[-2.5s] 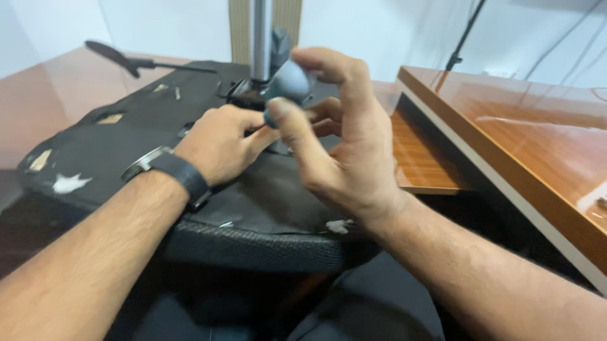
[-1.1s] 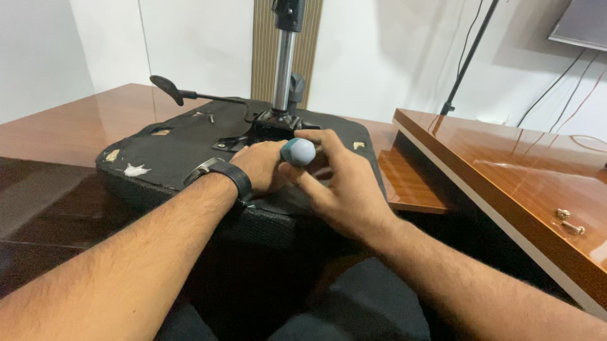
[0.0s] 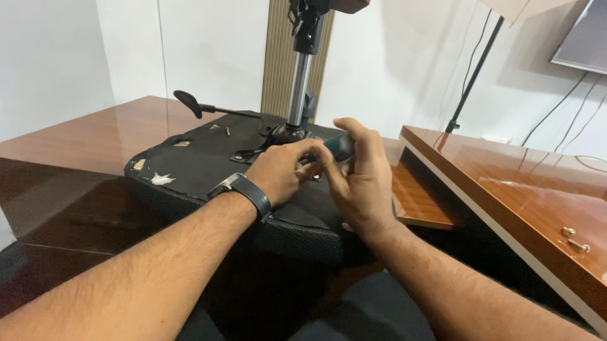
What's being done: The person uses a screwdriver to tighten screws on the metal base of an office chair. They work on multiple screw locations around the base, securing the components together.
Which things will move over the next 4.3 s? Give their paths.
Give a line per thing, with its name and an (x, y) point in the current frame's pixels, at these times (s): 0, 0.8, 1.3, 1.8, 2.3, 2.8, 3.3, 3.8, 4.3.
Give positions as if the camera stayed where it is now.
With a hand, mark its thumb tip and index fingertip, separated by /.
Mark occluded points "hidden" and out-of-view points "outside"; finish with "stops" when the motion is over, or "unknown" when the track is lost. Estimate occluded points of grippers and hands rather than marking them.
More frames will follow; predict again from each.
teal and grey screwdriver: (330, 150) (323, 146) (322, 147) (321, 142) (323, 144) (320, 140) (315, 146) (312, 155) (322, 152)
left hand: (320, 167)/(321, 152) (319, 165)/(314, 144) (319, 165)/(321, 148) (317, 158)/(307, 140) (318, 160)/(318, 144) (316, 162)/(323, 142) (315, 157)/(313, 160) (312, 166)/(320, 151) (308, 170)/(322, 154)
right hand: (318, 152)/(342, 121) (319, 154)/(338, 119) (319, 160)/(329, 119) (321, 160)/(341, 115) (316, 164)/(339, 120) (322, 156)/(335, 111) (300, 156)/(323, 126) (296, 165)/(319, 140) (299, 158)/(330, 140)

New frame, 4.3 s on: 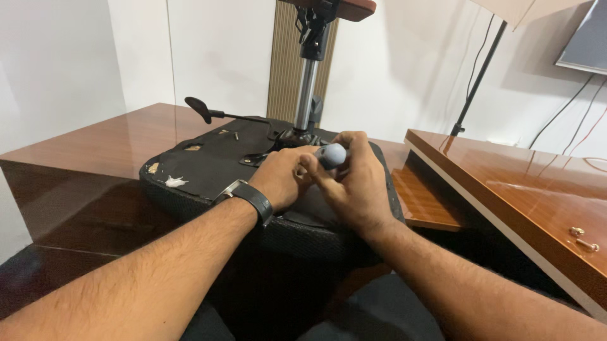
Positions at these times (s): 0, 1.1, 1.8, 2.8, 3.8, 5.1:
teal and grey screwdriver: (328, 156) (325, 140) (329, 154) (326, 152) (324, 160) (327, 160)
left hand: (315, 174)/(328, 158) (316, 166)/(322, 141) (314, 170)/(316, 152) (331, 163)/(326, 150) (318, 172)/(328, 160) (313, 170)/(315, 160)
right hand: (306, 162)/(336, 144) (319, 157)/(340, 119) (312, 159)/(332, 142) (306, 163)/(332, 146) (300, 170)/(327, 155) (306, 170)/(322, 153)

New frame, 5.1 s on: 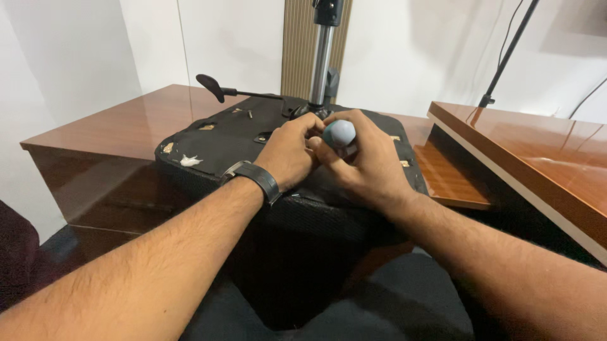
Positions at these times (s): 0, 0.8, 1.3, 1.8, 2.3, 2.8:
teal and grey screwdriver: (337, 134) (329, 133) (329, 135) (325, 141) stops
left hand: (322, 147)/(324, 136) (318, 154)/(334, 139) (316, 153)/(331, 137) (326, 158)/(333, 146) (331, 152)/(337, 139) (331, 161)/(341, 138)
right hand: (313, 145)/(330, 127) (311, 148)/(332, 124) (309, 147)/(334, 124) (309, 151)/(327, 131) (310, 151)/(330, 124) (324, 153)/(331, 123)

